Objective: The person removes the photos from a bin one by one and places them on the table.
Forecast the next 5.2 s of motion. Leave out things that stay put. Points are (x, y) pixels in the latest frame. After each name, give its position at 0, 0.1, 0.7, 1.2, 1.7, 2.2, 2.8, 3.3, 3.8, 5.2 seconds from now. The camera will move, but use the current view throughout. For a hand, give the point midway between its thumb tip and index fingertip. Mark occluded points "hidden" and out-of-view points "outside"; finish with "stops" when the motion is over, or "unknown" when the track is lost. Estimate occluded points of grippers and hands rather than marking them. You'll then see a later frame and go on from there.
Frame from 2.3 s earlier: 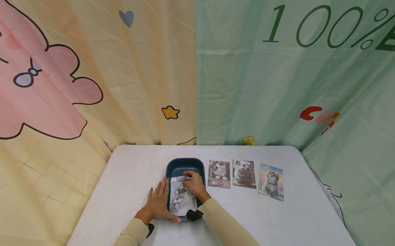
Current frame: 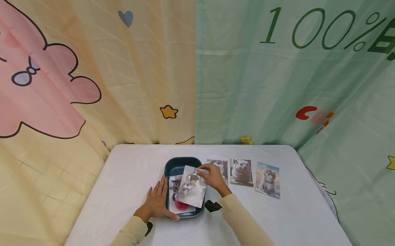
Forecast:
pale photo of a white and grey kitten: (192, 187) (195, 186) (223, 185) (218, 199) (214, 202) stops
right hand: (196, 172) (199, 171) (226, 171) (221, 185) (216, 188) (218, 182) (202, 173) (184, 178) (178, 180) (178, 180)

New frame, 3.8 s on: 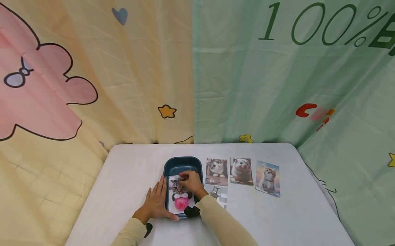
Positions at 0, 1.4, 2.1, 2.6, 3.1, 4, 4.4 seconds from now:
photo of a tabby cat with a pink ball: (181, 194) (180, 196) (180, 196) (180, 196) (186, 192) (209, 184) (232, 187)
right hand: (178, 180) (177, 180) (175, 183) (177, 181) (187, 176) (214, 167) (234, 171)

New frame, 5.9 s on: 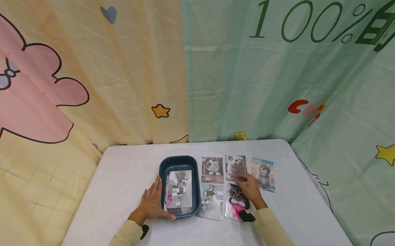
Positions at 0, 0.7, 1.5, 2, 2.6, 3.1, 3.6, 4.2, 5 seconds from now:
glossy photo of a grey kitten with a pink patch: (179, 189) (179, 189) (179, 190) (179, 190) (177, 195) (176, 195) (178, 191) (184, 188) (212, 185)
right hand: (235, 180) (205, 171) (177, 171) (177, 175) (175, 176) (172, 178) (174, 174) (185, 170) (219, 168)

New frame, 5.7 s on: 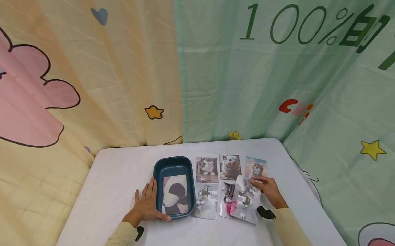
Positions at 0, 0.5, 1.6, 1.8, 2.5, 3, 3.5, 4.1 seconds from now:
glossy photo of a grey kitten with a pink patch: (244, 199) (263, 208) stops
right hand: (250, 181) (265, 192) (260, 185) (249, 183) (202, 173) (180, 170) (170, 172) (171, 176)

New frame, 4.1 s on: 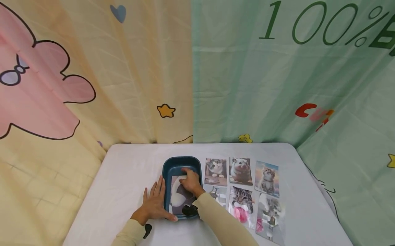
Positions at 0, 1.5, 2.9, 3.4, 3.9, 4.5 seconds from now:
photo of a cream and dark rounded animal: (182, 195) (184, 189) (234, 185) (269, 192) (299, 202) (303, 207)
right hand: (179, 175) (185, 171) (239, 168) (273, 175) (303, 188) (308, 191)

